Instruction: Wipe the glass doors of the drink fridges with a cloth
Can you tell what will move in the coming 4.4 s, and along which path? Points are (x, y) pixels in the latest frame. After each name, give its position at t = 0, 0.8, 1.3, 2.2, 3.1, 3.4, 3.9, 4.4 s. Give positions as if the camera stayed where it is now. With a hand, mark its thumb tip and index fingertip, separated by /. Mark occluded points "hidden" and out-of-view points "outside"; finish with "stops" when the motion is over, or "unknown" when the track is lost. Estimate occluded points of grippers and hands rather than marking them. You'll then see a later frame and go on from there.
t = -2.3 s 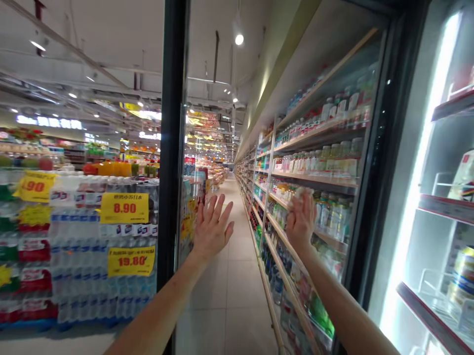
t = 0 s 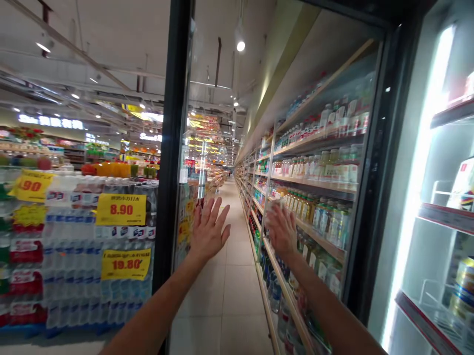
crumpled whitish cloth: (276, 213) (279, 199) (298, 180) (262, 197) (225, 253) (221, 223) (238, 235) (233, 190)
left hand: (227, 223)/(230, 205) (228, 223)/(229, 205) (227, 223)/(229, 204) (260, 212)/(264, 193) (221, 241)/(232, 231) (219, 227)/(228, 216) (233, 237)/(245, 229) (235, 211)/(245, 199)
right hand: (273, 223)/(268, 209) (273, 216)/(269, 203) (282, 199)/(283, 183) (268, 205)/(273, 183) (274, 199)/(276, 182) (272, 202)/(276, 183) (282, 203)/(288, 185) (283, 202)/(288, 185)

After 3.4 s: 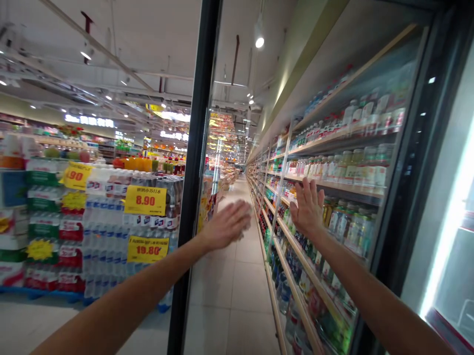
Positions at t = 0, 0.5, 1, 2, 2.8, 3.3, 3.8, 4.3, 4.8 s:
crumpled whitish cloth: (240, 219) (255, 232) (252, 188) (251, 197) (268, 185) (262, 184) (248, 220) (225, 194) (266, 225)
left hand: (238, 223)/(246, 213) (251, 234)/(263, 227) (254, 209)/(263, 198) (253, 201)/(263, 191) (270, 198)/(279, 189) (266, 203)/(276, 191) (245, 215)/(256, 204) (234, 213)/(242, 200) (265, 224)/(275, 216)
right hand: (291, 202)/(296, 183) (301, 204)/(308, 186) (302, 203)/(308, 186) stops

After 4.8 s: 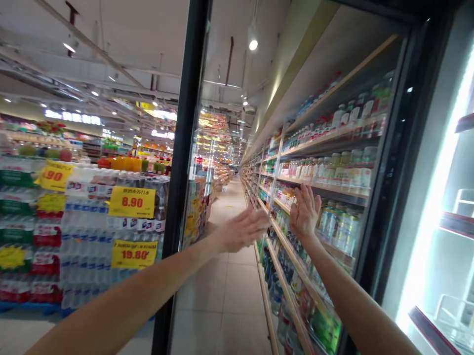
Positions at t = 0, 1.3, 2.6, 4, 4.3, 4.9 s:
crumpled whitish cloth: (255, 227) (232, 155) (219, 225) (236, 199) (251, 215) (259, 218)
left hand: (253, 225)/(263, 217) (247, 173)/(252, 159) (219, 233)/(230, 220) (243, 220)/(253, 208) (253, 224)/(263, 214) (255, 217)/(267, 207)

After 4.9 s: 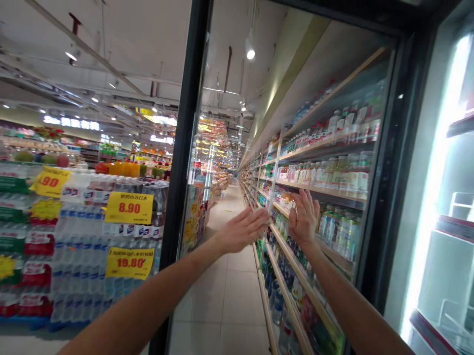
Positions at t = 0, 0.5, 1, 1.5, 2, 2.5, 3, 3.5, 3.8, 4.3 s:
crumpled whitish cloth: (258, 223) (265, 203) (264, 179) (258, 209) (219, 187) (234, 206) (254, 220) (262, 192) (272, 209) (257, 173)
left hand: (255, 222)/(266, 212) (270, 217)/(279, 204) (271, 199)/(278, 184) (255, 207)/(267, 195) (228, 203)/(235, 188) (234, 213)/(245, 200) (251, 225)/(263, 216) (268, 210)/(276, 196) (274, 218)/(284, 207) (267, 195)/(272, 179)

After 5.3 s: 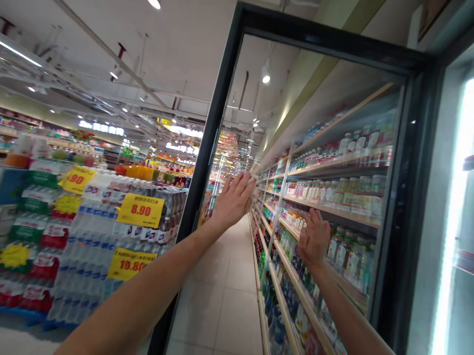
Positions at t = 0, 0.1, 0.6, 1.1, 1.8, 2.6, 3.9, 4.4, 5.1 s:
crumpled whitish cloth: (244, 191) (253, 198) (263, 218) (322, 223) (315, 219) (353, 235) (318, 259) (307, 260) (297, 261)
left hand: (254, 205)/(259, 190) (260, 213)/(264, 195) (256, 234)/(259, 206) (240, 224)/(240, 203) (242, 220)/(245, 200) (245, 221)/(247, 203) (255, 240)/(261, 223) stops
right hand: (304, 229)/(304, 214) (305, 228)/(305, 214) (259, 229)/(263, 209) (313, 218)/(329, 205) (297, 223)/(304, 208) (328, 235)/(341, 223) (307, 267)/(317, 252) (305, 267)/(310, 250) (293, 271)/(298, 254)

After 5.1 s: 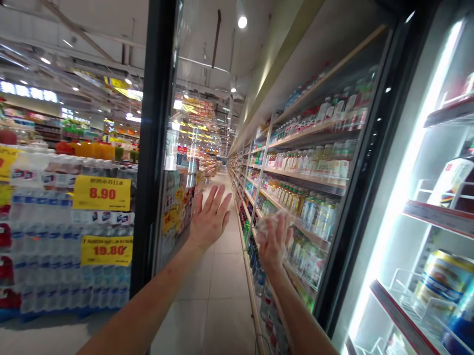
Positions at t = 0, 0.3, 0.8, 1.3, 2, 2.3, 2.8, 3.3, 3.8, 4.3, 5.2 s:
crumpled whitish cloth: (271, 226) (303, 232) (268, 223) (284, 217) (308, 208) (314, 194) (281, 179) (293, 166) (307, 149) (304, 137) (265, 162)
left hand: (228, 211)/(233, 193) (228, 212)/(233, 194) (228, 211)/(234, 193) (228, 211)/(233, 194) (228, 211)/(233, 194) (227, 210)/(233, 193) (227, 210)/(233, 193) (228, 202)/(233, 184) (220, 172)/(219, 148) stops
right hand: (268, 234)/(272, 219) (283, 235)/(294, 222) (267, 232)/(269, 217) (280, 223)/(283, 208) (300, 214)/(308, 201) (300, 200)/(310, 185) (282, 186)/(282, 170) (291, 172)/(293, 157) (293, 155)/(300, 138) (281, 146)/(289, 127) (263, 168)/(268, 149)

